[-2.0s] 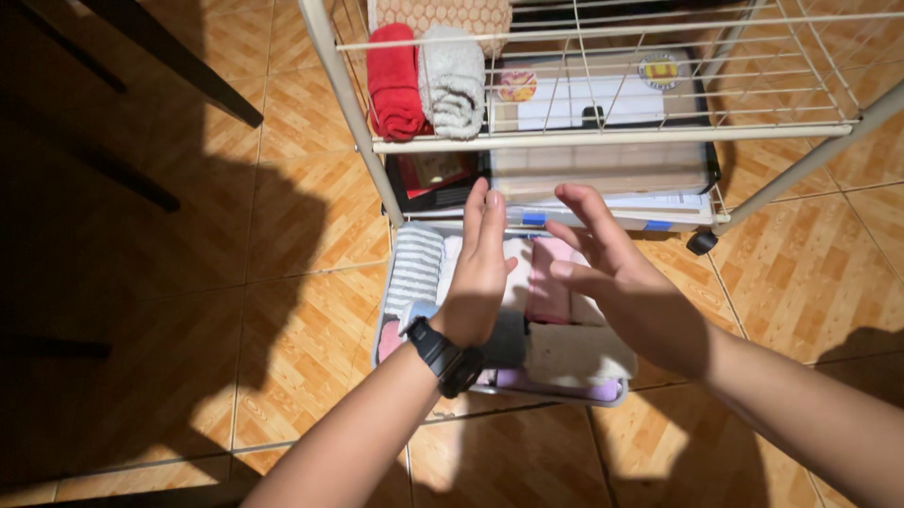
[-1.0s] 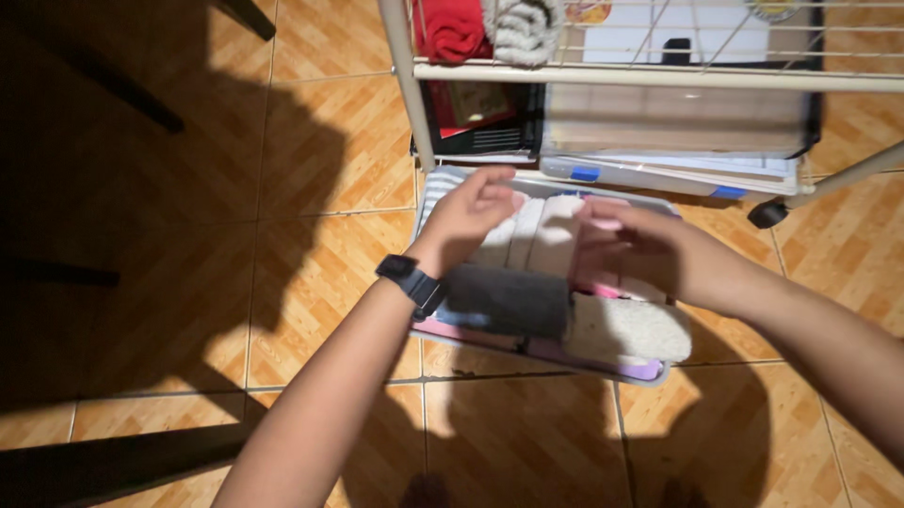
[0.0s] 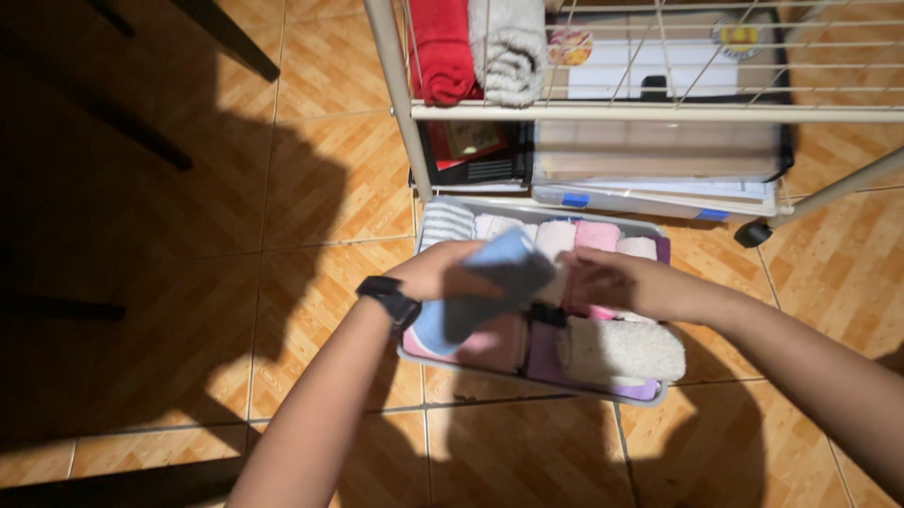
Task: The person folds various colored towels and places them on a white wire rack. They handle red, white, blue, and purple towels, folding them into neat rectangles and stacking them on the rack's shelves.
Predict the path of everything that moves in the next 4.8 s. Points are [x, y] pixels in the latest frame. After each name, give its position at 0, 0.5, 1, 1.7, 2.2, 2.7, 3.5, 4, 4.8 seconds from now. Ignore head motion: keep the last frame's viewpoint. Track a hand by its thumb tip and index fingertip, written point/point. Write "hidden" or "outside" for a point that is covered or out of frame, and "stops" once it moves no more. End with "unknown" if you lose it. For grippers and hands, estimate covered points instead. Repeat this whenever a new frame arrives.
blue rolled towel: [483, 289] [530, 184] outside outside outside outside hidden hidden outside
off-white fluffy rolled towel: [621, 351] [621, 351] [621, 351] [621, 351] [621, 351] [621, 351] [621, 351] [602, 352] [649, 232]
left hand: [496, 295]/[506, 265] [547, 190]/[521, 146] [488, 49]/outside [481, 66]/outside [461, 52]/outside [467, 62]/outside [541, 200]/[541, 122] [564, 301]/[564, 273] [712, 286]/[669, 204]
right hand: [586, 297]/[554, 255] [531, 283]/[554, 170] outside outside outside outside [660, 277]/[592, 208] [631, 374]/[607, 329] [635, 281]/[697, 221]

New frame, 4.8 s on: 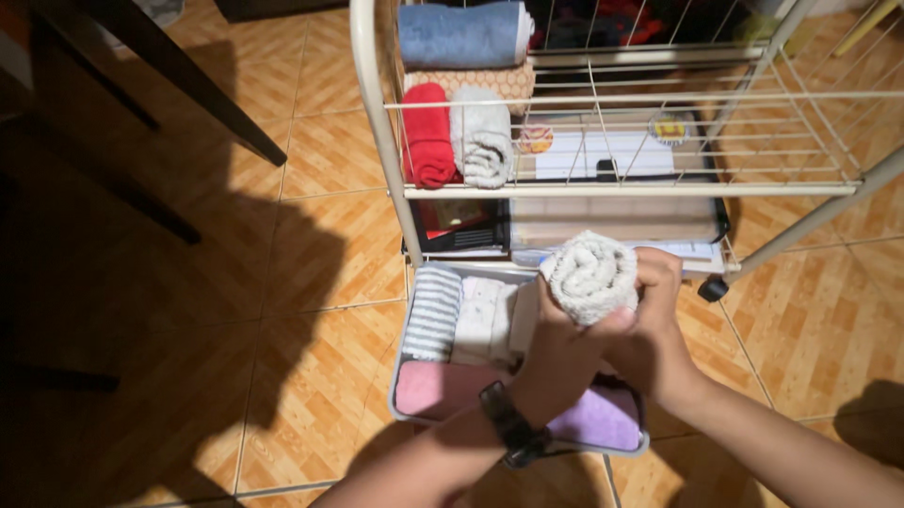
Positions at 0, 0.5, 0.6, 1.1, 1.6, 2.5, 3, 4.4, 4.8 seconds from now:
off-white fluffy rolled towel: [590, 279] [552, 258] [553, 265] outside [552, 122] [564, 141] [544, 143] stops
pale pink textured towel: [607, 332] [607, 332] [607, 332] [607, 332] [607, 332] [607, 332] [607, 332] [621, 324] [638, 316]
left hand: [630, 317]/[594, 254] [512, 229]/[545, 219] [525, 232]/[547, 218] [496, 159]/[457, 94] [485, 170]/[455, 101] [488, 175]/[457, 102] [476, 174]/[459, 97] [535, 315]/[513, 251] [641, 363]/[607, 262]
right hand: [583, 321]/[621, 267] [649, 256]/[611, 254] [615, 273]/[593, 245] [560, 15]/outside [526, 108]/[529, 123] [535, 153]/[548, 125] [509, 119]/[543, 115] [622, 341]/[622, 271] [629, 349]/[645, 297]

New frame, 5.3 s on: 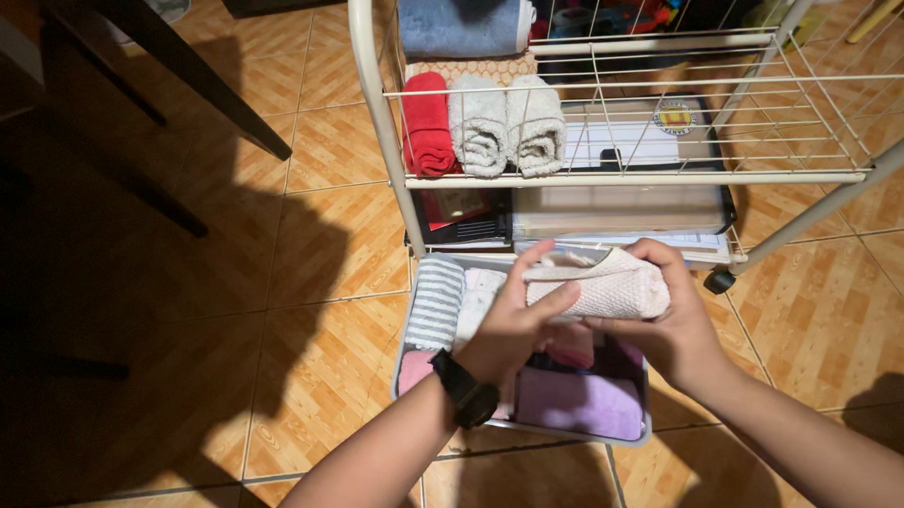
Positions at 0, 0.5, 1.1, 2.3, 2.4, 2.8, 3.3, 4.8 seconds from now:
pale pink textured towel: [596, 285] [578, 275] [568, 295] [455, 98] [454, 90] [424, 105] stops
pale pink textured towel: [524, 304] [524, 304] [524, 304] [524, 304] [524, 304] [524, 304] [524, 304] [546, 273]
left hand: [572, 292]/[553, 248] [560, 293]/[529, 223] [573, 303]/[557, 272] [438, 197]/[434, 183] [439, 198]/[435, 183] [440, 201]/[439, 187] [473, 230]/[475, 219] [548, 270]/[531, 247]
right hand: [597, 323]/[626, 255] [609, 307]/[608, 266] [592, 311]/[586, 281] [461, 81]/[469, 72] [457, 76]/[466, 67] [432, 89]/[431, 86] [456, 71]/[473, 72] [564, 266]/[545, 276]

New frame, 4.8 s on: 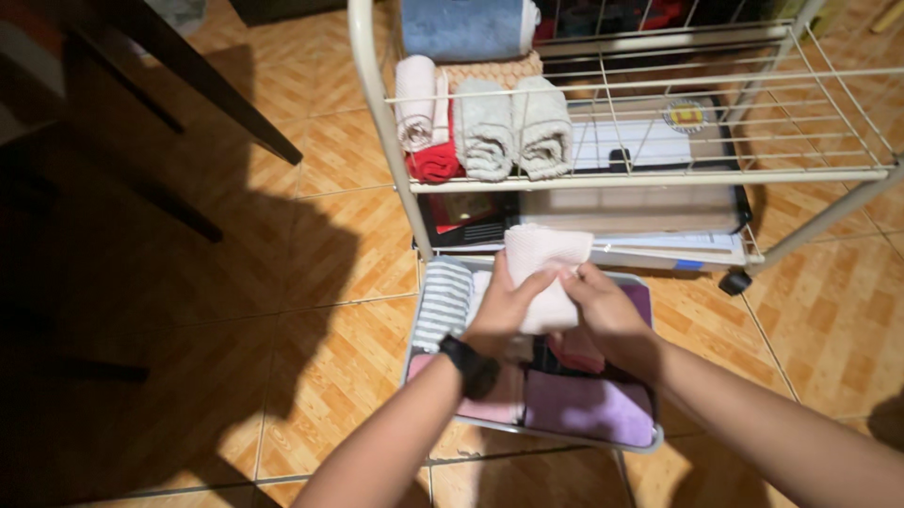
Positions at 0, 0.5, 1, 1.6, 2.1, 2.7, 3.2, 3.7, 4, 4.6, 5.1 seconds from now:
pale pink textured towel: [545, 275] [547, 279] [503, 261] [452, 21] [452, 99] [452, 107] stops
pink towel with bright pink trim: [576, 351] [576, 351] [576, 351] [576, 351] [576, 351] [576, 351] [577, 320] [584, 318] [601, 289] [573, 308] [633, 133]
left hand: [547, 273]/[531, 250] [516, 244]/[551, 242] [470, 219]/[481, 211] [404, 196]/[397, 176] [399, 208]/[385, 193] [474, 252]/[453, 233] [526, 321]/[514, 302] [589, 326]/[572, 317] [607, 338]/[577, 280] [574, 311]/[563, 292] [499, 234]/[495, 213]
right hand: [563, 269]/[545, 279] [571, 249]/[548, 239] [522, 287]/[537, 253] outside [449, 89]/[467, 85] [523, 146]/[536, 137] [591, 312]/[599, 290] [582, 321]/[571, 296] [585, 316]/[581, 278] [591, 345]/[574, 282] [668, 179]/[674, 153]

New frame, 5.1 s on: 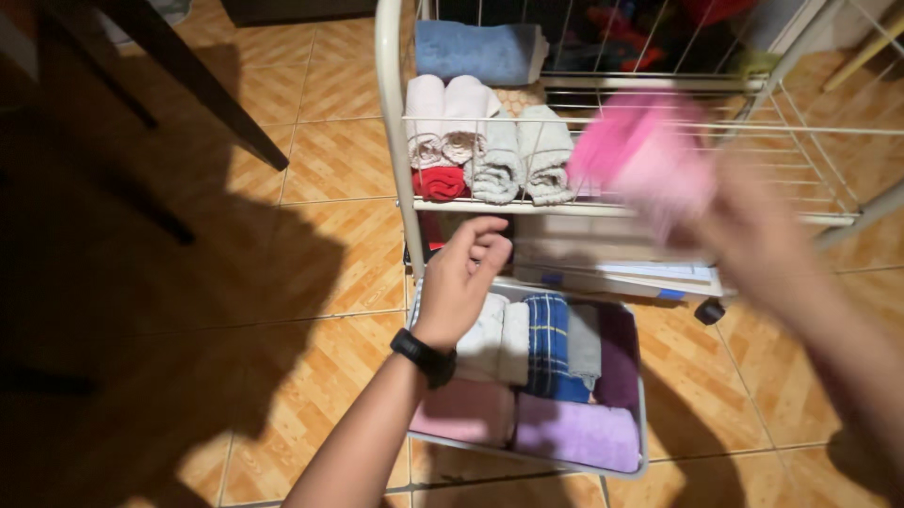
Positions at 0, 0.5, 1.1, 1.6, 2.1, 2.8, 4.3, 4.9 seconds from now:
pink towel with bright pink trim: [643, 158] [620, 133] [592, 155] [586, 155] [595, 161] stops
small white towel: [497, 340] [497, 340] [497, 340] [497, 340] [497, 340] [497, 340] [553, 351] [559, 323]
left hand: [505, 248]/[501, 227] [502, 243]/[499, 227] [487, 246]/[485, 230] [488, 246]/[486, 231] [502, 279]/[499, 262] [490, 322]/[496, 326] [494, 274]/[513, 265] [543, 329]/[541, 288]
right hand: [671, 203]/[676, 180] [623, 118]/[650, 115] [574, 141]/[587, 152] [575, 137]/[597, 139] [641, 141]/[632, 139] [581, 438]/[559, 377] [577, 347]/[539, 318] [579, 345]/[567, 295]

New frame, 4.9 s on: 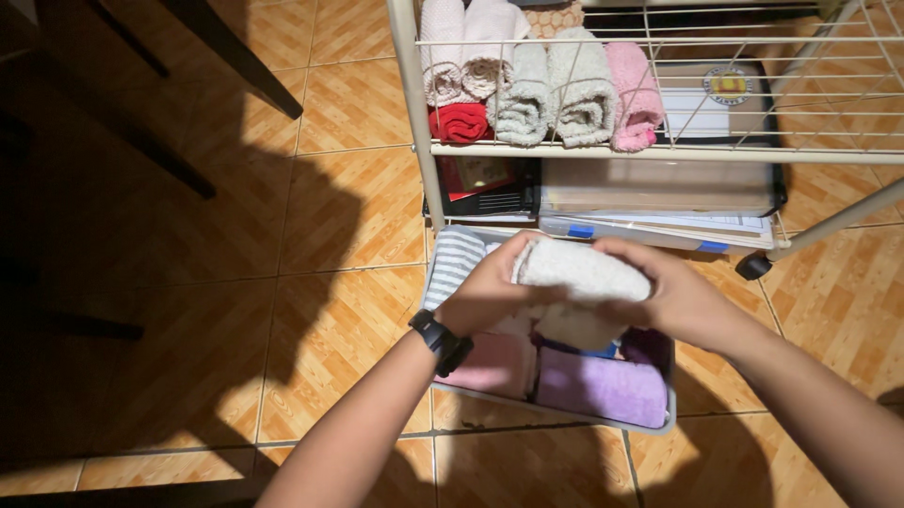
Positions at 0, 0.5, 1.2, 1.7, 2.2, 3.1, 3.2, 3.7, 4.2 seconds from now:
small white towel: [582, 285] [579, 238] outside [538, 43] [537, 68] stops
lavender rolled towel: [602, 387] [602, 387] [602, 387] [602, 387] [602, 387] [577, 379] [581, 377] [606, 311] [621, 265]
left hand: [564, 292]/[563, 247] [577, 243]/[582, 222] [498, 189]/[494, 161] [485, 190]/[482, 171] [521, 256]/[524, 238] [552, 380]/[558, 343] [558, 379]/[568, 338] [591, 325]/[590, 275] [607, 274]/[578, 246]
right hand: [602, 309]/[591, 254] [596, 295]/[610, 252] outside [519, 25]/[542, 26] [584, 197]/[599, 156] [601, 398]/[590, 350] [602, 399]/[593, 350] [694, 255]/[672, 252] [631, 351]/[642, 255]

